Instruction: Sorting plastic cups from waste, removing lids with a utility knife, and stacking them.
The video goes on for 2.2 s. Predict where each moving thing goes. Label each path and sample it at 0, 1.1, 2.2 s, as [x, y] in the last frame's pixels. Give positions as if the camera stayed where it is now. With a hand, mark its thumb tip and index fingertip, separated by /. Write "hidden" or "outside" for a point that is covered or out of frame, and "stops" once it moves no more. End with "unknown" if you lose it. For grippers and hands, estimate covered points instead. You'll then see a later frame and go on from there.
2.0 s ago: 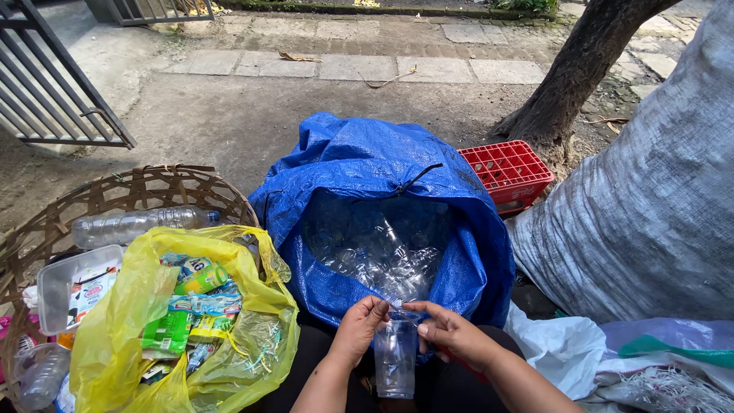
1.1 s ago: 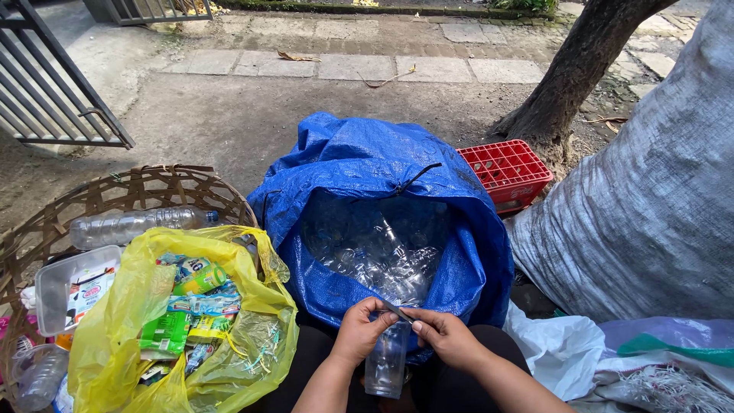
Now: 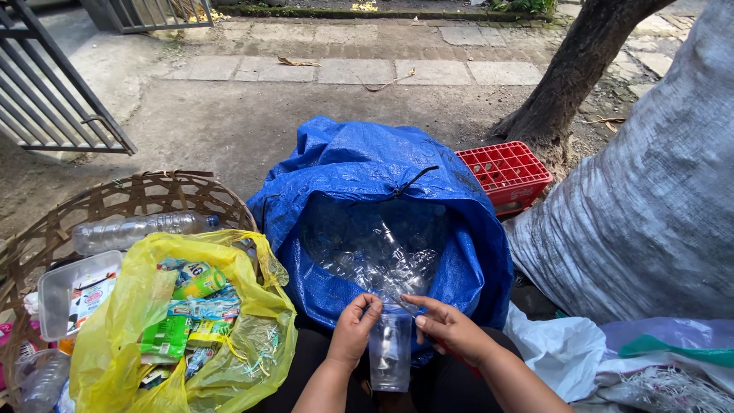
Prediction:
left hand: [379, 305]/[382, 308] [364, 298]/[367, 299] [376, 307]/[383, 309]

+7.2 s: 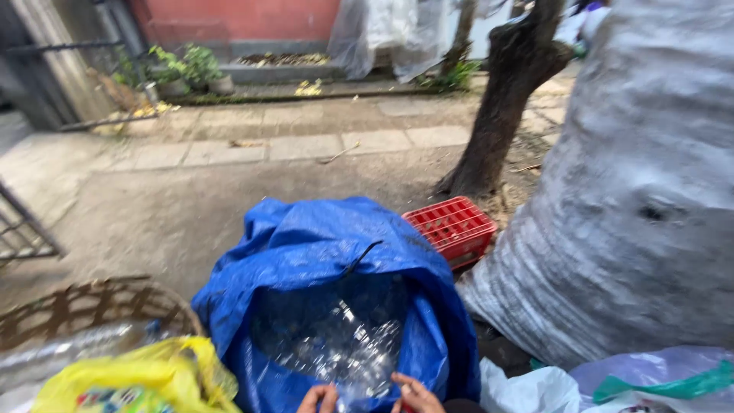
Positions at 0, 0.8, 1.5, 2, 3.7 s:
clear plastic cup: [358, 399] [363, 407] [392, 392] [401, 381] outside
red utility knife: [407, 406] outside outside outside hidden
left hand: [333, 389]/[335, 396] [330, 385]/[338, 384] [335, 387]/[327, 368] outside/[352, 409] outside
right hand: [404, 388]/[394, 377] [409, 390]/[396, 387] [413, 395]/[401, 401] [428, 384]/[405, 400] unknown

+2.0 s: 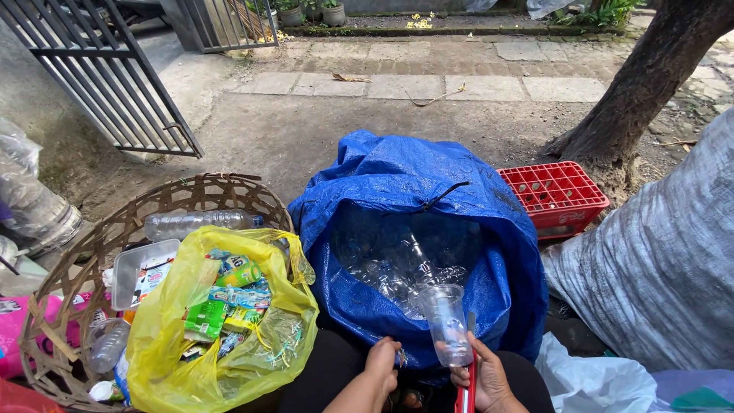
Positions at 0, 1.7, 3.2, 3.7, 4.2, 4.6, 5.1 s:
clear plastic cup: [446, 325] [300, 374] hidden hidden hidden hidden hidden
red utility knife: [467, 376] hidden [473, 337] [472, 338] [464, 356] [448, 348] [450, 352]
left hand: [396, 346]/[394, 338] [333, 395]/[277, 350] unknown

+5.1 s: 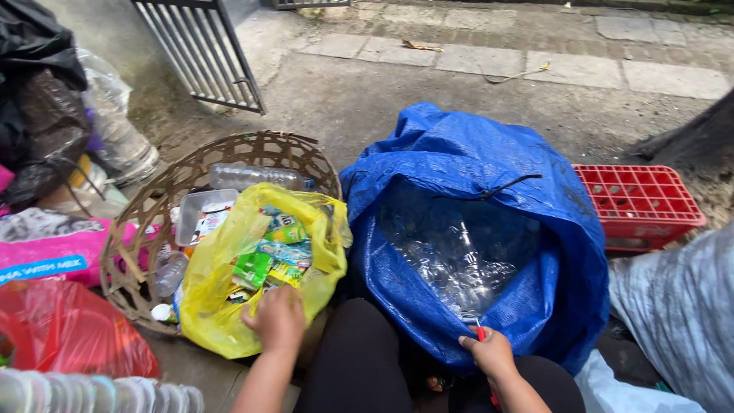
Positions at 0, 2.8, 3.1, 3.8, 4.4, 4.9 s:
red utility knife: [485, 350] outside outside [541, 410] [511, 383] [507, 385]
plastic cup with colorful printed lid: hidden outside outside [493, 361] [469, 341] [462, 349]
right hand: [463, 341]/[469, 331] outside outside [536, 375]/[532, 358] [505, 346]/[502, 334] [489, 352]/[491, 340]

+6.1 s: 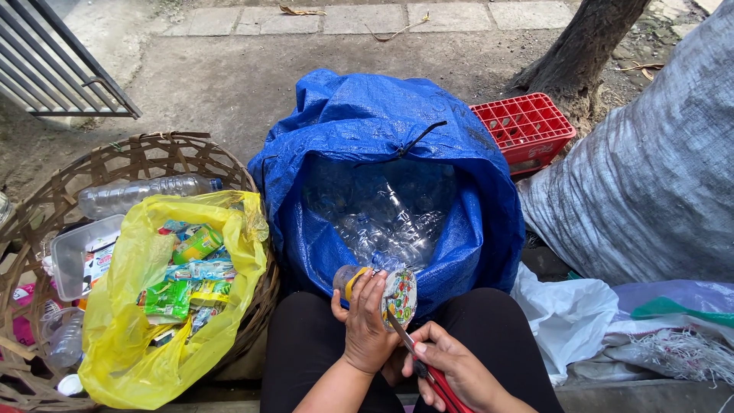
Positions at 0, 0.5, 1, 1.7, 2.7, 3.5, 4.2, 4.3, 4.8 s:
red utility knife: [429, 371] [425, 369] [426, 366] [410, 350] [415, 351] [418, 350] [425, 348] [428, 346] [438, 337]
left hand: [408, 313]/[383, 283] [404, 313]/[380, 282] [403, 310]/[380, 287] [404, 305]/[377, 285] [401, 298]/[374, 282] [403, 303]/[369, 276] [402, 300]/[372, 279] [393, 301]/[367, 276] [404, 310]/[371, 277]
right hand: [423, 342]/[414, 345] [417, 352]/[412, 351] [419, 349]/[414, 350] [410, 357]/[406, 347] [416, 368]/[408, 345] [417, 367]/[410, 345] [421, 363]/[416, 340] [425, 362]/[419, 336] [437, 353]/[425, 328]

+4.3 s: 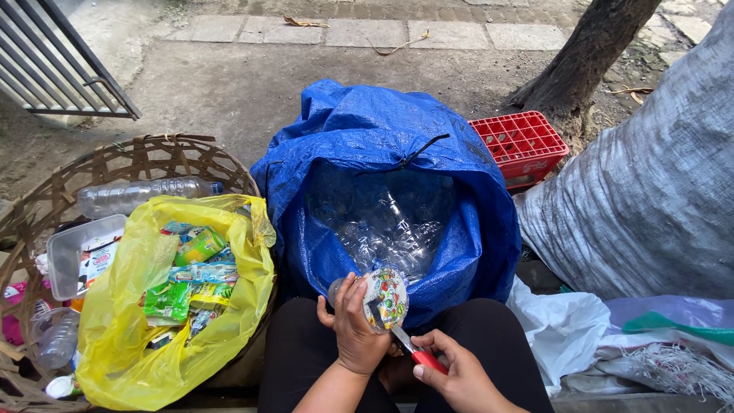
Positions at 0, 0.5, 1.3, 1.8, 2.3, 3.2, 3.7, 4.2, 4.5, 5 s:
red utility knife: [422, 357] [432, 348] [451, 336] [462, 334] [470, 329] [476, 323] [479, 337] [464, 349] [450, 352] [456, 350]
plastic cup with colorful printed lid: [372, 297] [382, 303] [388, 305] [389, 306] [397, 312] [412, 327] [415, 332] [399, 309] [395, 309] [392, 312]
left hand: [389, 311]/[365, 285] [399, 320]/[368, 286] [412, 326]/[373, 282] [414, 330]/[372, 281] [421, 338]/[383, 286] [426, 364]/[406, 296] [423, 373]/[415, 298] [407, 345]/[383, 276] [422, 356]/[378, 277] [421, 341]/[376, 281]
right hand: [419, 373]/[414, 347] [431, 364]/[420, 338] [448, 350]/[440, 330] [462, 350]/[447, 328] [469, 344]/[453, 323] [476, 341]/[458, 319] [477, 351]/[446, 322] [451, 360]/[435, 317] [446, 369]/[428, 328] [452, 364]/[440, 333]

